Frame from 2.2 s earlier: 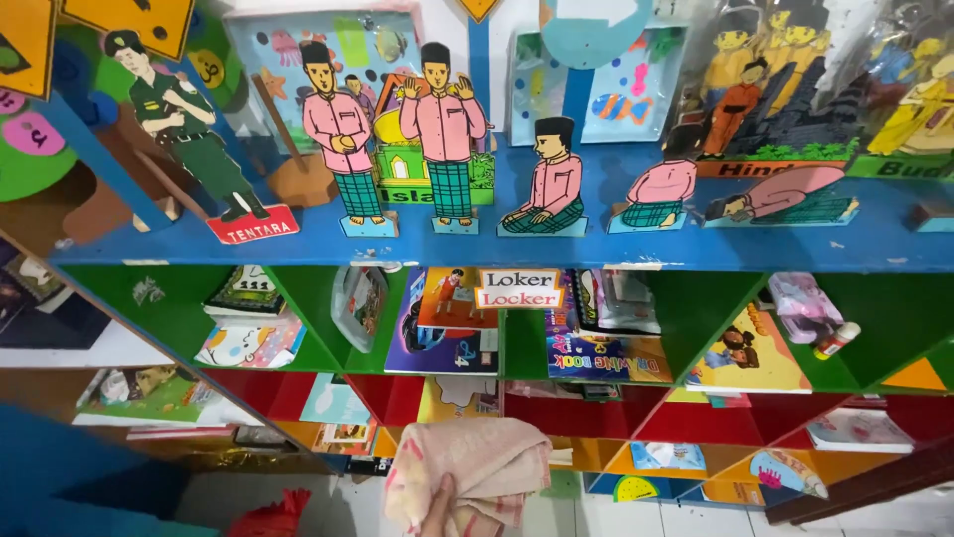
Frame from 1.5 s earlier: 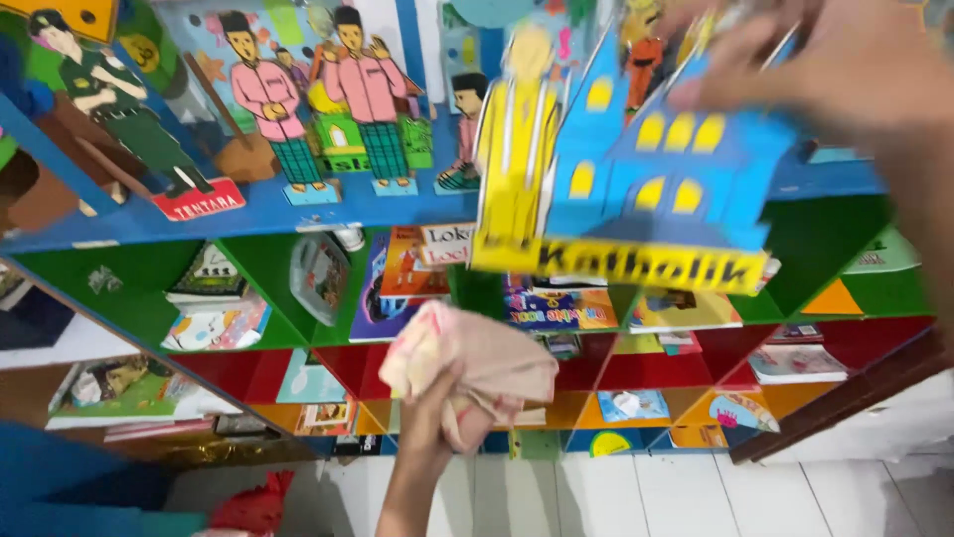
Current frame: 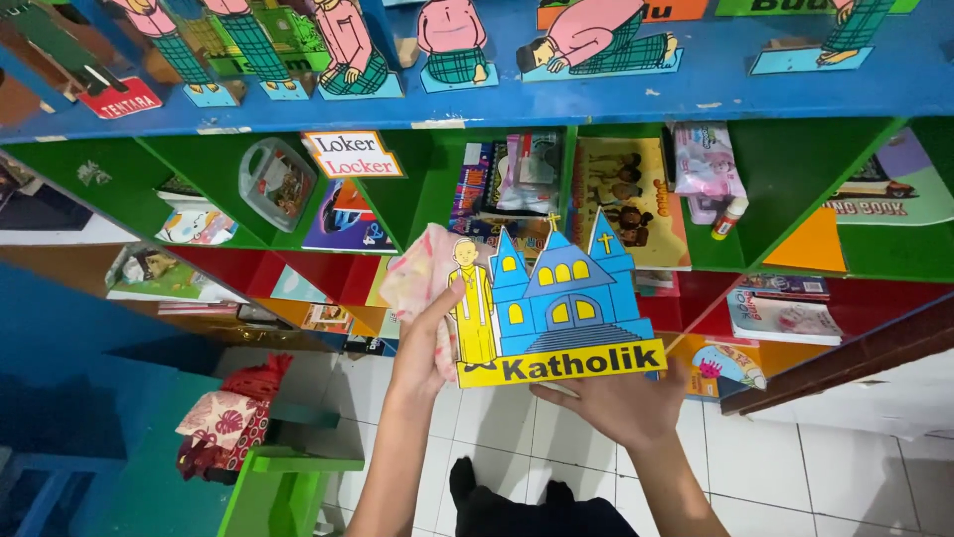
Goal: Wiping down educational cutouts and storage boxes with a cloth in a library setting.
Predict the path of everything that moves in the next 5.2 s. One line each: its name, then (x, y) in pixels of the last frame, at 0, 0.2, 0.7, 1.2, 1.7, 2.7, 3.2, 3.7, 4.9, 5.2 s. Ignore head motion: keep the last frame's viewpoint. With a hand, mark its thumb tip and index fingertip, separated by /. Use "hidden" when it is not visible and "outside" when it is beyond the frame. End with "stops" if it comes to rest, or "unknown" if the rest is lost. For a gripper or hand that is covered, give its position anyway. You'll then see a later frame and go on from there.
pale pink cloth: (422, 283) (421, 278) (402, 254) (571, 304) (512, 283) (541, 259) (524, 265) (524, 325) (472, 331) (498, 269)
blue and yellow Katholik church cutout: (556, 306) (553, 311) (567, 304) (536, 274) (567, 305) (500, 297) (505, 302) (534, 273) (580, 280) (554, 305)
left hand: (465, 289)/(468, 282) (467, 288)/(469, 282) (423, 263)/(399, 229) (570, 334)/(591, 309) (512, 307)/(544, 271) (545, 276)/(589, 244) (520, 290)/(562, 245) (527, 358)/(563, 319) (461, 350)/(514, 316) (495, 290)/(535, 255)
right hand: (675, 355)/(576, 314) (659, 356)/(573, 318) (666, 358)/(595, 301) (633, 328)/(584, 287) (609, 359)/(555, 303) (601, 317)/(546, 287) (597, 320)/(548, 286) (625, 320)/(564, 293) (681, 320)/(620, 277) (624, 342)/(575, 303)

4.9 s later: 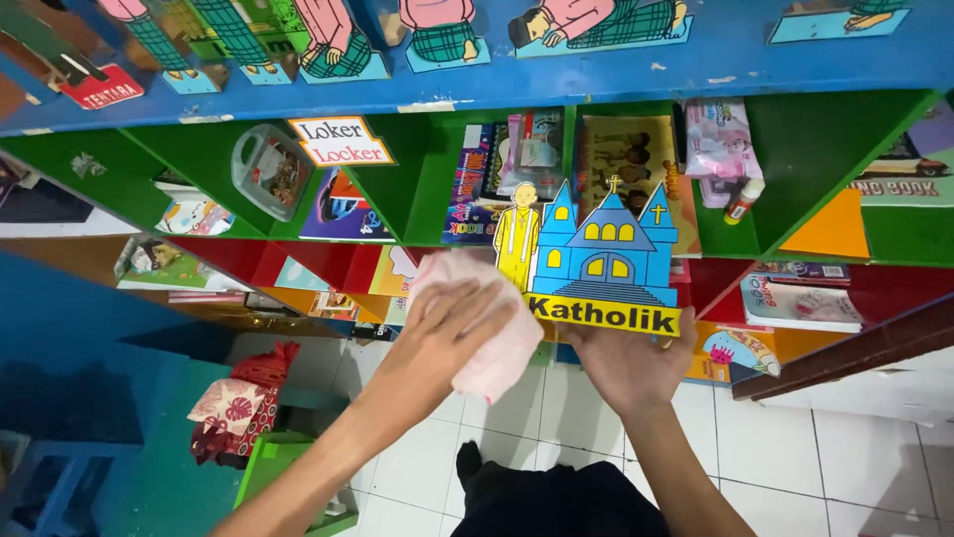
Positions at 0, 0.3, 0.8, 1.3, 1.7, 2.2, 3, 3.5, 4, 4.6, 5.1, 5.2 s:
pale pink cloth: (474, 321) (499, 256) (514, 329) (565, 270) (466, 227) (401, 198) (495, 325) (501, 323) (504, 313) (512, 327) stops
blue and yellow Katholik church cutout: (587, 265) (560, 292) (586, 268) (557, 273) (554, 279) (524, 303) (588, 298) (568, 299) stops
left hand: (463, 340)/(517, 305) (496, 278)/(537, 241) (507, 384)/(549, 311) (565, 294)/(608, 255) (479, 256)/(471, 174) (411, 228)/(377, 185) (473, 361)/(460, 313) (477, 325)/(441, 311) (499, 323)/(447, 311) (463, 310)/(464, 286) (506, 350)/(456, 304) (501, 353)/(450, 305)
right hand: (694, 306)/(630, 262) (633, 329)/(582, 290) (679, 318)/(617, 267) (652, 311)/(592, 263) (656, 308)/(591, 275) (621, 325)/(579, 304) (630, 357)/(610, 303) (586, 364)/(576, 315) (589, 358)/(574, 314) (591, 358)/(580, 318) (592, 345)/(580, 304) (590, 347)/(578, 306)

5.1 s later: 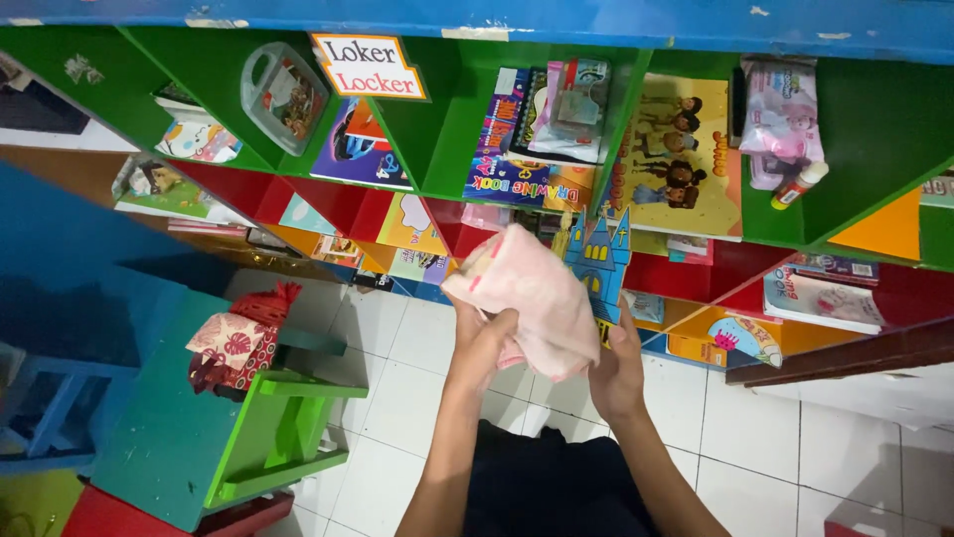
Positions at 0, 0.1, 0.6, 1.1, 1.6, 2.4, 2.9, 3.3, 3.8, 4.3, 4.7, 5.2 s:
pale pink cloth: (525, 300) (524, 302) (533, 294) (509, 293) (582, 298) (601, 254) (589, 327) (535, 245) (524, 240) (550, 335) (504, 256) (482, 227)
blue and yellow Katholik church cutout: (593, 268) (591, 269) (590, 268) (596, 278) (556, 278) (558, 282) (600, 247) (610, 274) (596, 283) (611, 255) (616, 264) (594, 273)
left hand: (520, 323)/(469, 269) (515, 326)/(463, 269) (544, 299)/(508, 265) (528, 302)/(486, 266) (590, 309)/(609, 277) (615, 261)/(655, 232) (617, 340)/(642, 325) (564, 260)/(586, 221) (548, 263)/(576, 229) (551, 367)/(605, 324) (536, 285)/(547, 234) (504, 255)/(533, 201)
right hand: (615, 327)/(602, 281) (613, 328)/(600, 282) (590, 349)/(593, 286) (640, 327)/(610, 279) (642, 318)/(588, 282) (659, 317)/(610, 273) (682, 301)/(619, 284) (714, 316)/(635, 267) (688, 334)/(619, 275) (707, 312)/(651, 270) (717, 324)/(654, 257) (706, 329)/(636, 268)

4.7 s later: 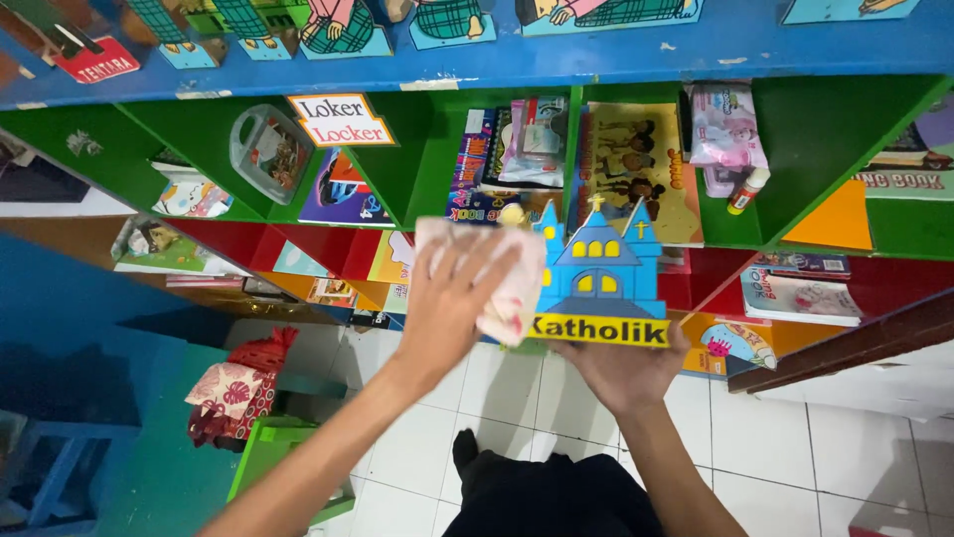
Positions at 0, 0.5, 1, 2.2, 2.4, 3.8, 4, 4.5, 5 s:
pale pink cloth: (481, 276) (459, 251) (533, 297) (569, 297) (509, 251) (581, 282) (583, 340) (528, 301) (444, 262)
blue and yellow Katholik church cutout: (584, 276) (565, 286) (569, 282) (560, 270) (579, 278) (550, 267) (571, 256) (578, 262) (541, 287)
left hand: (514, 301)/(518, 253) (482, 276)/(501, 224) (539, 304)/(575, 272) (572, 305)/(609, 277) (512, 261)/(549, 215) (577, 300)/(616, 252) (586, 359)/(621, 323) (550, 314)/(569, 274) (464, 284)/(472, 229)
right hand: (678, 322)/(618, 267) (669, 328)/(603, 278) (647, 323)/(596, 286) (665, 318)/(606, 272) (672, 318)/(604, 269) (656, 310)/(604, 270) (660, 305)/(615, 283) (670, 307)/(613, 259) (646, 323)/(582, 267)

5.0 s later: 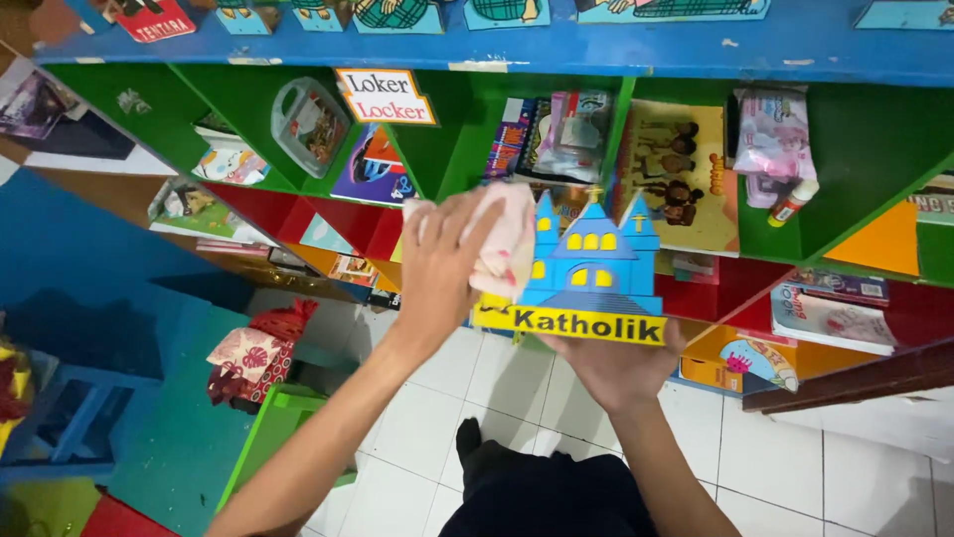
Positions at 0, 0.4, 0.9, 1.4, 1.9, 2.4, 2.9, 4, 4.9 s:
pale pink cloth: (477, 239) (537, 303) (535, 293) (463, 271) (397, 205) (361, 199) (348, 233) (350, 206) (362, 194)
blue and yellow Katholik church cutout: (574, 272) (588, 262) (555, 256) (558, 214) (498, 194) (460, 193) (445, 224) (442, 225) (440, 231)
left hand: (493, 263)/(509, 208) (546, 322)/(570, 272) (533, 310)/(577, 267) (473, 291)/(497, 247) (396, 239)/(409, 159) (367, 180)/(372, 164) (373, 228)/(379, 205) (374, 226)/(378, 187) (398, 229)/(406, 196)
right hand: (680, 317)/(618, 256) (674, 313)/(626, 263) (636, 308)/(573, 275) (639, 265)/(604, 209) (548, 250)/(526, 199) (535, 246)/(501, 195) (490, 268)/(493, 225) (456, 236)/(470, 202) (449, 238)/(463, 195)

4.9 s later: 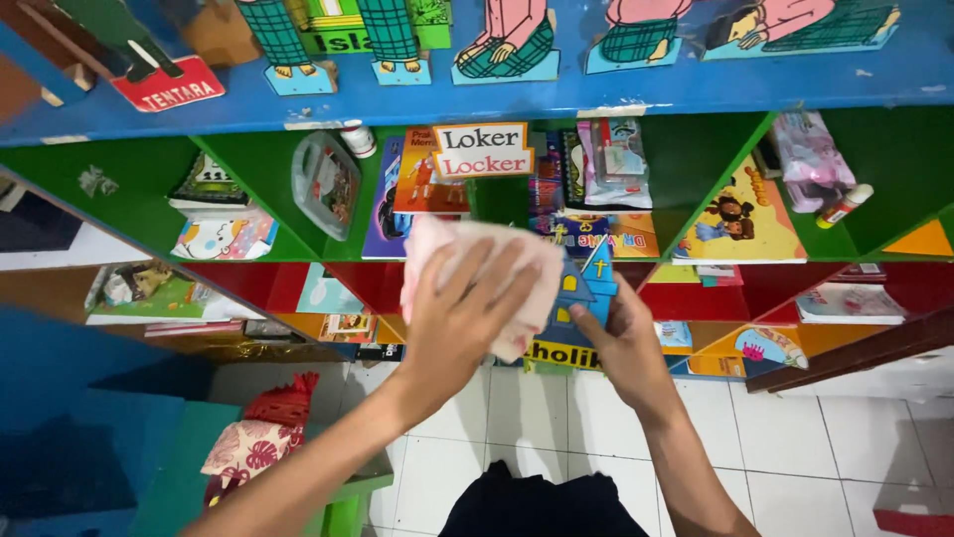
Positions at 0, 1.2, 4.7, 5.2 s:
pale pink cloth: (484, 280) (481, 370) hidden hidden
blue and yellow Katholik church cutout: (555, 303) (571, 263) outside outside
left hand: (538, 316)/(538, 277) (504, 385)/(498, 325) unknown
right hand: (568, 309)/(575, 261) (626, 292)/(650, 252) outside outside

